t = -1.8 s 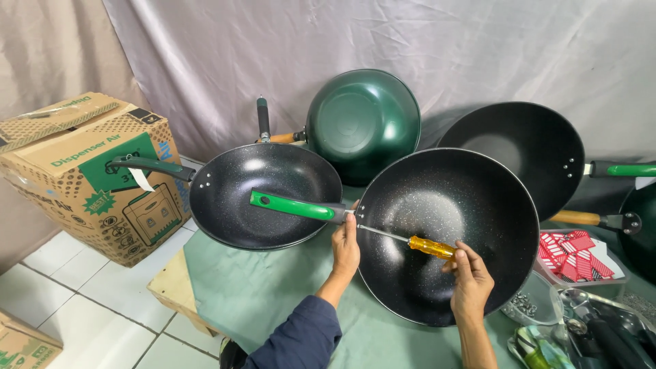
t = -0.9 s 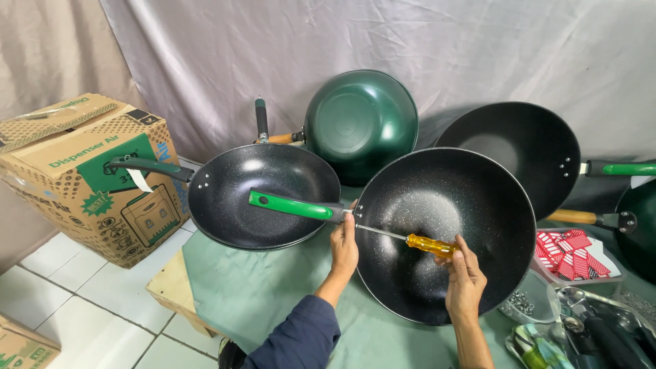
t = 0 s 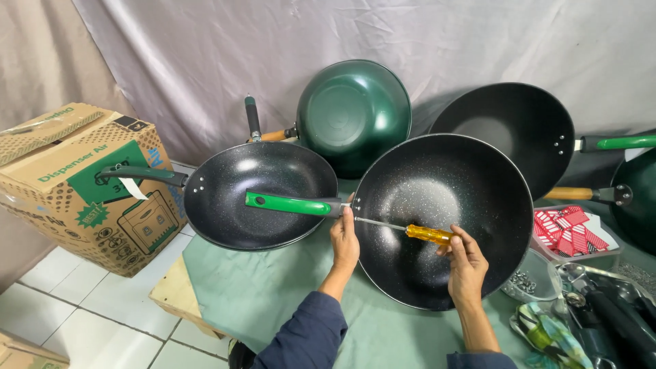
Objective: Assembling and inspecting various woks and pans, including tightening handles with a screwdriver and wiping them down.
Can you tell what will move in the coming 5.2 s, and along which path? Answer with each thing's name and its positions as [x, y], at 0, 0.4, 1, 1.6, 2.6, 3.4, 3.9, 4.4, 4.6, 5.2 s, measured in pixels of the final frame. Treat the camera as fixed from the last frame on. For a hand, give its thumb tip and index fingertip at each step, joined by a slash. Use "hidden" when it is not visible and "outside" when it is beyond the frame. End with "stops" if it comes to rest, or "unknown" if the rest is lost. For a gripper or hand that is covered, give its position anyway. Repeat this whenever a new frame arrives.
black speckled wok with bright green handle: [442, 220] [441, 221] [438, 220] [435, 220] [434, 223] [434, 230] [433, 229] [405, 246] [407, 262] [415, 272]
yellow-handled screwdriver: [411, 231] [410, 232] [464, 264] [538, 337] [494, 321] stops
left hand: [346, 209]/[354, 196] [345, 209]/[353, 195] [346, 210]/[353, 196] [354, 212]/[352, 197] [357, 205]/[358, 220] [355, 215]/[345, 197] [349, 234]/[343, 225] [362, 177]/[363, 169] [386, 176]/[392, 167] [416, 192]/[425, 180]
right hand: [455, 240]/[453, 226] [453, 240]/[448, 232] [520, 275]/[514, 266] outside [468, 216]/[469, 201] [510, 188]/[510, 188] [526, 211]/[527, 211] [496, 257]/[494, 265] [486, 246]/[487, 274] [496, 300]/[488, 297]

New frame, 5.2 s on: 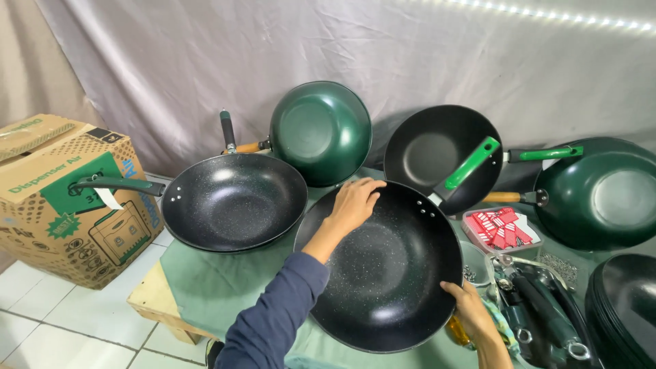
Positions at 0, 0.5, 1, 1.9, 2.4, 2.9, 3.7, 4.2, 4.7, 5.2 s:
black speckled wok with bright green handle: [379, 266] [380, 231] [375, 223] [375, 225] [378, 226] [376, 225] [391, 211] stops
left hand: [376, 194]/[384, 183] [338, 249]/[343, 242] [331, 248]/[334, 244] [325, 231]/[329, 227] [329, 224]/[330, 217] [359, 221]/[357, 213] [508, 221]/[509, 225] [497, 224]/[499, 228] stops
right hand: [443, 283]/[437, 281] [422, 276]/[423, 270] [400, 273]/[402, 263] [388, 277]/[389, 268] [389, 271]/[390, 271] [395, 290]/[390, 281] [545, 232]/[540, 228] [530, 247]/[526, 247] [523, 226]/[517, 229] [501, 229]/[515, 237]

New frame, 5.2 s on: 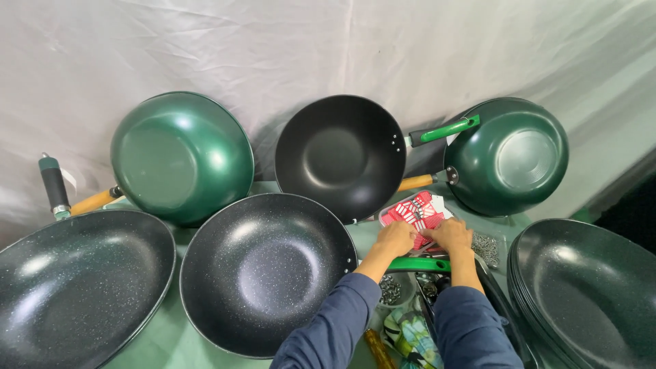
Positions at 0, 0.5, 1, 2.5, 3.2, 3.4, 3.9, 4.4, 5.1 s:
red and white hang tag with string: hidden hidden [437, 222] [334, 330] [328, 332] [329, 334] [329, 342] [324, 329] [324, 332]
left hand: [413, 236]/[417, 238] [416, 232]/[417, 214] [419, 219]/[426, 213] [329, 318]/[333, 318] [319, 319]/[323, 333] [320, 316]/[314, 339] [324, 314]/[330, 335] [317, 320]/[324, 302] [316, 327]/[327, 308]
right hand: [420, 231]/[437, 233] [434, 217]/[439, 216] [437, 211]/[436, 216] [331, 309]/[326, 303] [326, 316]/[328, 313] [327, 316]/[331, 311] [325, 322]/[322, 317] [333, 316]/[331, 314] [323, 323]/[319, 315]

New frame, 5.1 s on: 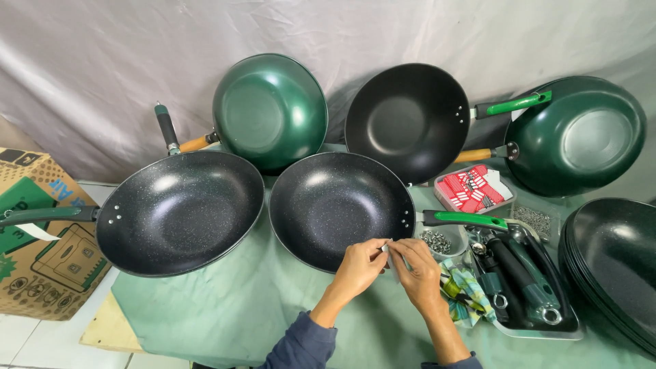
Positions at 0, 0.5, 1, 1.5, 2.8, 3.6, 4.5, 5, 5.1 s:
red and white hang tag with string: [392, 259] [392, 262] [388, 257] [388, 262] [375, 255] [427, 244] [480, 241] [488, 239] [488, 240]
left hand: [384, 255]/[393, 243] [384, 256]/[394, 243] [379, 252]/[394, 244] [387, 250]/[388, 258] [376, 230]/[365, 233] [422, 232]/[416, 233] [470, 237]/[466, 236] [479, 239]/[473, 229] [477, 238]/[472, 228]
right hand: [392, 250]/[390, 243] [394, 248]/[393, 245] [393, 249]/[393, 247] [396, 252]/[398, 246] [398, 265]/[389, 263] [436, 256]/[439, 243] [491, 238]/[495, 238] [483, 239]/[496, 241] [483, 239]/[497, 241]

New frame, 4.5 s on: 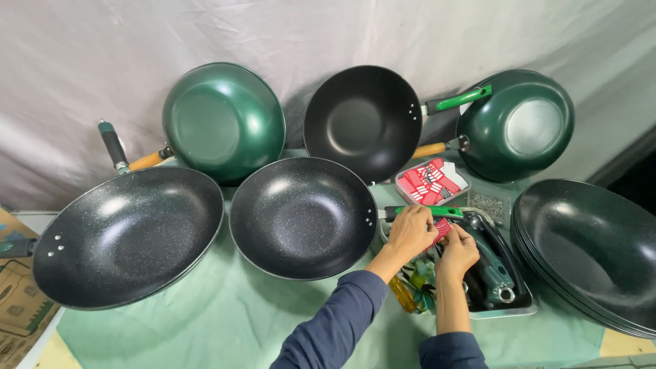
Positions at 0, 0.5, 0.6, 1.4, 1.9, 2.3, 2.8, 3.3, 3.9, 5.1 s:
red and white hang tag with string: [441, 230] [448, 227] [449, 228] [437, 255] [427, 275] hidden hidden hidden [440, 294] hidden
left hand: [431, 227]/[427, 227] [440, 228]/[435, 219] [438, 227]/[434, 218] [439, 260]/[431, 256] [429, 278]/[425, 274] [439, 298]/[434, 296] [448, 299]/[446, 292] [441, 292]/[440, 289] [433, 293]/[430, 290] [433, 291]/[431, 291]
right hand: [450, 226]/[455, 225] [444, 227]/[457, 228] [444, 227]/[457, 228] [454, 264]/[468, 267] [460, 292]/[456, 273] [467, 293]/[463, 269] [460, 289]/[462, 264] [450, 286]/[456, 277] [449, 286]/[454, 277] [465, 294]/[461, 274]

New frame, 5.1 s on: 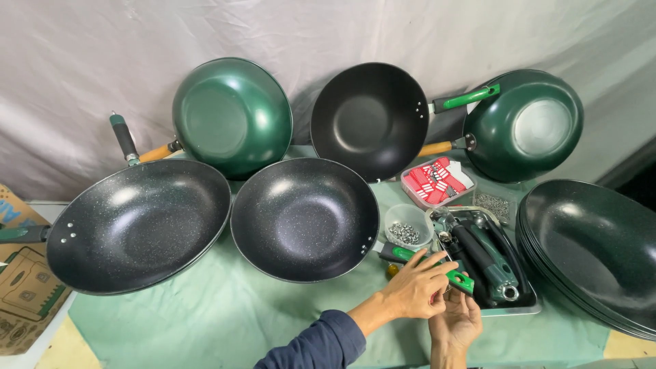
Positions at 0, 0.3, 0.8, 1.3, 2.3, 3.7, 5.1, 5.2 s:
black speckled wok with bright green handle: [304, 219] [305, 219] [305, 221] [304, 218] [285, 207] stops
red and white hang tag with string: hidden hidden [439, 300] [431, 306] [419, 241] [419, 228] [427, 234] [427, 237]
left hand: [436, 294]/[434, 294] [443, 300]/[438, 300] [442, 295]/[437, 293] [441, 278]/[436, 277] [424, 208]/[419, 208] [428, 216]/[425, 222] [422, 217]/[418, 213] [422, 213]/[420, 209]
right hand: [468, 298]/[465, 277] [469, 297]/[461, 286] [455, 289]/[460, 284] [458, 278]/[471, 276] [443, 199]/[499, 186] [445, 205]/[469, 189] [443, 212]/[446, 204] [443, 212]/[447, 205]

